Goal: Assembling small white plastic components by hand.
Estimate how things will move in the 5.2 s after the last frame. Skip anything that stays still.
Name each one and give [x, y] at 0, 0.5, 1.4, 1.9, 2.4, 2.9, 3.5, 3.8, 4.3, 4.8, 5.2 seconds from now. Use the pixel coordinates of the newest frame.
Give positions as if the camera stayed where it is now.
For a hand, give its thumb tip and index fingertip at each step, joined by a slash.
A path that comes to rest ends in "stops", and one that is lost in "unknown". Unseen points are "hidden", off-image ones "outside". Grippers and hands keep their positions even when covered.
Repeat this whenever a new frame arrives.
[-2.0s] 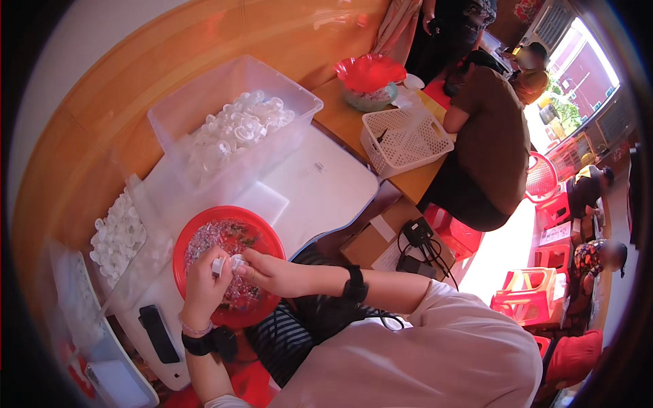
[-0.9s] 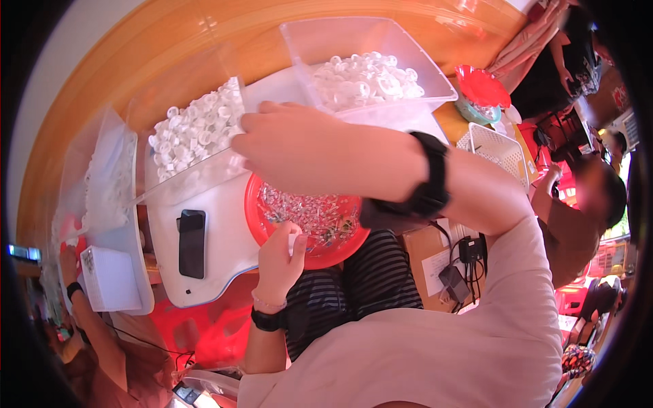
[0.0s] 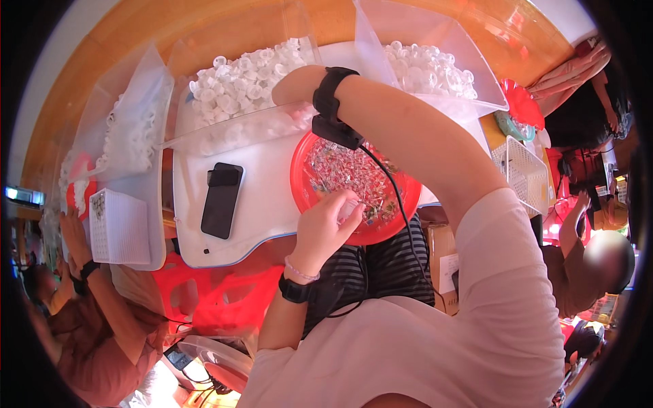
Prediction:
white plastic cap: hidden hidden hidden [363, 163] [359, 164] [350, 157] [349, 155] [349, 158] stops
left hand: [360, 207]/[352, 201] [351, 198]/[342, 198] [353, 200]/[344, 199] [347, 184]/[349, 159] [354, 175]/[355, 162] [349, 168]/[339, 157] [348, 168]/[339, 156] [347, 169]/[339, 156] [345, 172]/[339, 158] stops
right hand: [303, 118]/[300, 111] [281, 98]/[278, 97] [277, 112]/[273, 114] [365, 159]/[364, 147] [374, 165]/[375, 158] [380, 153]/[372, 142] [378, 164]/[374, 154] [374, 170]/[377, 163] [369, 154]/[366, 144] [363, 167]/[363, 155] [362, 168]/[365, 157]

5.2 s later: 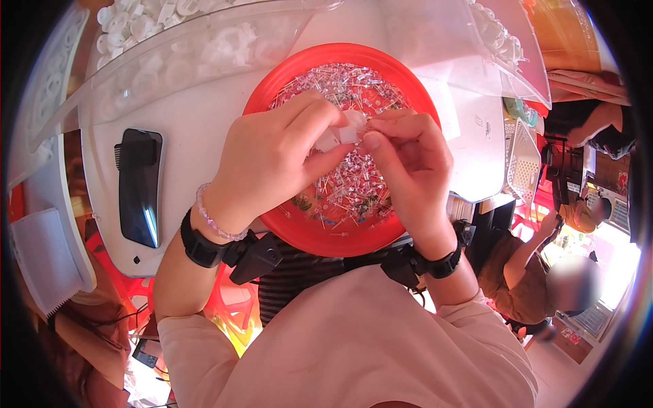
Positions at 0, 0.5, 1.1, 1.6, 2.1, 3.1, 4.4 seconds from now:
white plastic cap: [352, 126] [350, 127] [350, 126] [354, 134] [354, 144] hidden hidden
left hand: [341, 147]/[335, 129] [340, 147]/[338, 128] [338, 148]/[338, 127] [339, 154]/[341, 134] [344, 162]/[348, 152] [329, 191]/[323, 179] [335, 186]/[325, 174]
right hand: [367, 143]/[377, 129] [366, 142]/[377, 132] [359, 145]/[375, 142] [364, 149]/[372, 133] [362, 157]/[359, 133] [517, 97]/[522, 82] [380, 132]/[377, 119]

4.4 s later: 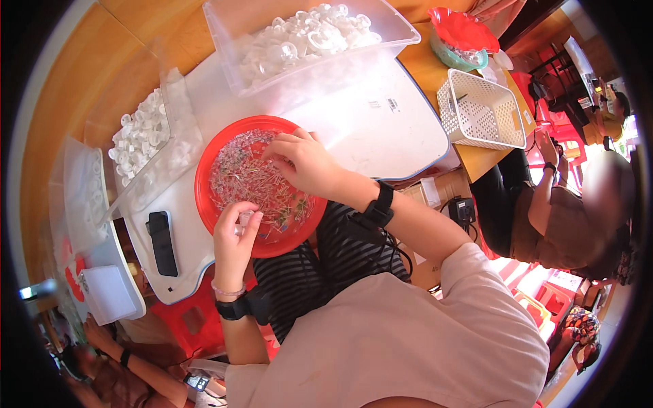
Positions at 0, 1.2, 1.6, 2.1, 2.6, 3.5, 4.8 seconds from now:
white plastic cap: [245, 217] [253, 173] [256, 176] [257, 177] [258, 177] [260, 181] [254, 169]
left hand: [258, 212]/[251, 206] [254, 186]/[257, 156] [253, 189]/[263, 165] [250, 190]/[264, 166] [252, 189]/[264, 169] [256, 193]/[263, 178] [254, 189]/[263, 150]
right hand: [281, 164]/[272, 158] [264, 178]/[265, 165] [266, 179]/[265, 169] [267, 179]/[271, 176] [264, 180]/[267, 174] [263, 180]/[267, 178] [264, 163]/[269, 170]

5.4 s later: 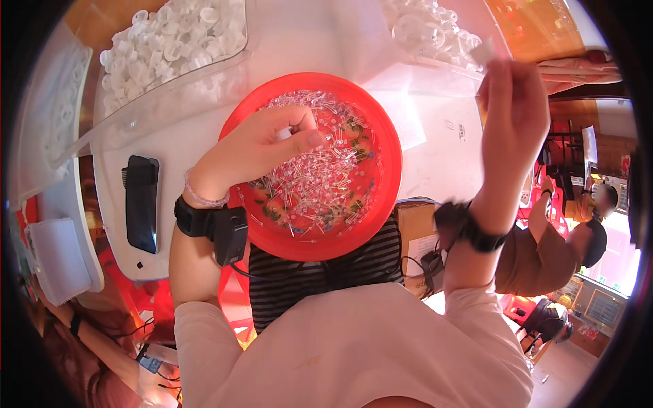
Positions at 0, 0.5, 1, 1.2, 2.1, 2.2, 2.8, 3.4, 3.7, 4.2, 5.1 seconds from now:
white plastic cap: [284, 134] [300, 117] [305, 115] [319, 131] [321, 145] [323, 146] [325, 153] [326, 155] [326, 156] [323, 156] [328, 147]
small clear LED with wire legs: hidden hidden hidden [349, 141] [362, 139] [365, 132] [343, 146] [342, 157] [341, 156] hidden hidden
left hand: [320, 142]/[312, 141] [307, 132]/[310, 126] [305, 118]/[314, 125] [312, 139]/[327, 123] [324, 163]/[324, 138] [322, 164]/[323, 140] [324, 174]/[322, 147] [319, 181]/[315, 149] [317, 180]/[316, 150] [319, 177]/[312, 149] [328, 166]/[314, 145]
right hand: [488, 67]/[488, 70] [379, 151]/[376, 128] [350, 167]/[347, 157] [355, 156]/[356, 150] [371, 138]/[365, 129] [373, 139]/[366, 130] [351, 147]/[362, 143] [342, 162]/[360, 162] [343, 161]/[359, 162] [336, 160]/[344, 161] [353, 146]/[354, 143]

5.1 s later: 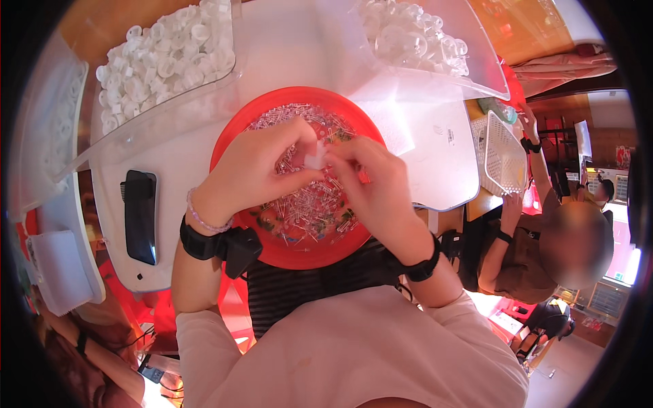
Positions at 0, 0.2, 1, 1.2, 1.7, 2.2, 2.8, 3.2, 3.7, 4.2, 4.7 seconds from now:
white plastic cap: hidden hidden [282, 138] [286, 143] [294, 134] [288, 126] [293, 145] [296, 146] [294, 148] [303, 150] [306, 152]
small clear LED with wire legs: hidden hidden hidden hidden hidden hidden hidden hidden [344, 148] [340, 147] [322, 156]
left hand: [317, 174]/[302, 155] [312, 158]/[298, 140] [294, 148]/[303, 144] [292, 149]/[308, 133] [297, 135]/[316, 118] [282, 119]/[309, 102] [296, 144]/[313, 135] [301, 133]/[320, 140] [293, 126]/[318, 139] [301, 150]/[318, 125] [305, 159]/[317, 127]
right hand: [340, 154]/[340, 151] [449, 73]/[451, 67] [332, 176]/[324, 160] [324, 174]/[318, 158] [318, 188]/[314, 174] [330, 175]/[323, 162] [353, 160]/[327, 157] [354, 150]/[334, 151] [358, 146]/[343, 137] [346, 157]/[348, 140] [331, 167]/[333, 153]

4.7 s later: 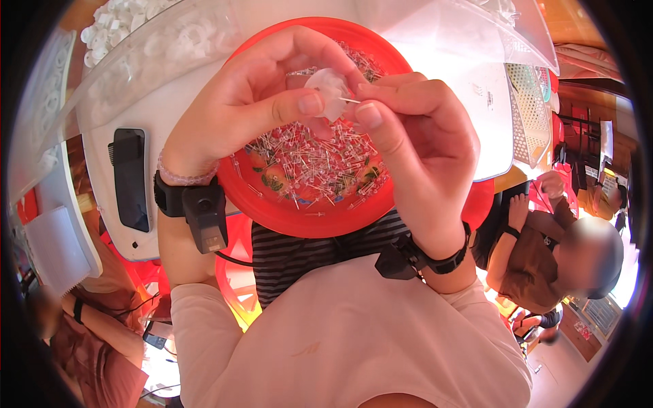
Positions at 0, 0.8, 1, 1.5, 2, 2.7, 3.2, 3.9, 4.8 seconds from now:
white plastic cap: [328, 94] [327, 99] [328, 98] [329, 116] [444, 127] hidden hidden hidden hidden
handful of white plastic caps: hidden hidden hidden hidden hidden hidden [206, 35] outside [278, 165]
left hand: [327, 102]/[343, 63] [321, 113]/[343, 75] [335, 128]/[350, 75] [328, 143]/[338, 100] [287, 142]/[292, 43] [191, 30]/outside [201, 43]/[208, 25] outside [281, 163]/[272, 158]
right hand: [362, 116]/[366, 98] [355, 122]/[361, 108] [351, 120]/[355, 103] [338, 140]/[356, 140] [453, 146]/[475, 151] [436, 122]/[439, 111] [420, 123]/[424, 117] [418, 121]/[423, 116] [422, 116]/[423, 112]

